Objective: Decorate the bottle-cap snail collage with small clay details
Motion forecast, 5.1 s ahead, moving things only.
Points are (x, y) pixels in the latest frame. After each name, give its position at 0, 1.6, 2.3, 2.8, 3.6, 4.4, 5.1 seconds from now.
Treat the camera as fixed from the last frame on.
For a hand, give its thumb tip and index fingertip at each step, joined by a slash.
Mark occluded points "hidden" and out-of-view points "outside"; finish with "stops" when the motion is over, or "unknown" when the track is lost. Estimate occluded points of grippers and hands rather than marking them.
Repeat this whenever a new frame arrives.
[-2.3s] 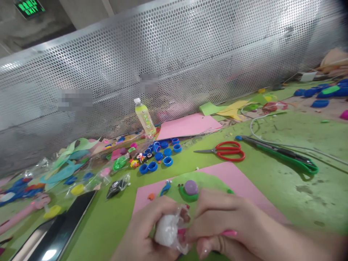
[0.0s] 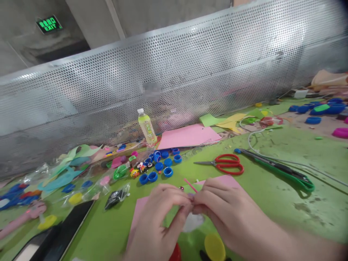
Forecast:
white clay in clear plastic bag: (192, 220) hidden (112, 187) stops
pink plastic sculpting tool: (194, 188) (196, 207) (210, 173) hidden hidden (201, 190) (201, 190)
left hand: (188, 206)/(194, 213) (130, 172)/(131, 164) (167, 203)/(168, 196) (170, 210)/(169, 186) (163, 200)/(171, 204) (159, 192)/(164, 195) (157, 190)/(163, 188)
right hand: (200, 200)/(196, 216) (208, 260)/(178, 245) (221, 179)/(209, 180) (199, 181)/(197, 182) (184, 178)/(182, 189) (162, 193)/(155, 194) (161, 194)/(155, 197)

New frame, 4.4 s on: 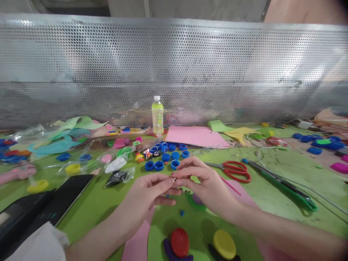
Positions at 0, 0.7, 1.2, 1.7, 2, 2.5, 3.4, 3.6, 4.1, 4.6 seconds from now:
tiny white clay bit: (175, 179) (173, 176) (174, 178) (174, 179) (176, 180) (177, 183) (180, 179) (182, 178) (188, 176) (192, 174)
left hand: (176, 177)/(179, 182) (175, 175)/(180, 175) (177, 177)/(182, 177) (177, 178)/(183, 179) (177, 179)/(182, 181) (177, 178)/(184, 182) (171, 172)/(179, 179) (166, 168)/(171, 177) (163, 168)/(170, 178) (157, 165)/(159, 167)
right hand: (177, 180)/(171, 179) (179, 180)/(174, 181) (180, 179)/(175, 184) (184, 178)/(178, 185) (183, 179)/(181, 187) (180, 184)/(180, 190) (182, 175)/(183, 177) (192, 164)/(192, 164) (189, 175)/(186, 171) (204, 160)/(199, 161)

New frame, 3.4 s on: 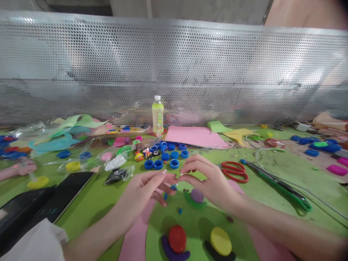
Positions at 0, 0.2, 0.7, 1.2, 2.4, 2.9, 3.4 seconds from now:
small blue clay piece: (180, 211) (180, 211) (180, 211) (180, 211) (183, 208) (207, 198) hidden
tiny white clay bit: (178, 178) (181, 177) (186, 175) (190, 173) stops
left hand: (170, 171)/(178, 178) (165, 167)/(170, 176) (163, 167)/(169, 177) (156, 164)/(158, 166) (177, 208)/(180, 213) (197, 200)/(199, 203) (202, 195)/(204, 202)
right hand: (181, 174)/(182, 175) (191, 163)/(190, 163) (188, 174)/(185, 170) (203, 160)/(197, 160) (215, 171)/(210, 174) (209, 203)/(199, 204) (218, 197)/(205, 202)

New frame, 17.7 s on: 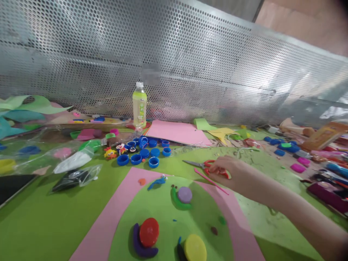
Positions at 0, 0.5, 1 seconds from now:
pink plastic sculpting tool: (212, 182) (203, 176) (203, 163)
right hand: (207, 172)/(212, 178) (206, 177)/(214, 181) (214, 169)/(205, 174)

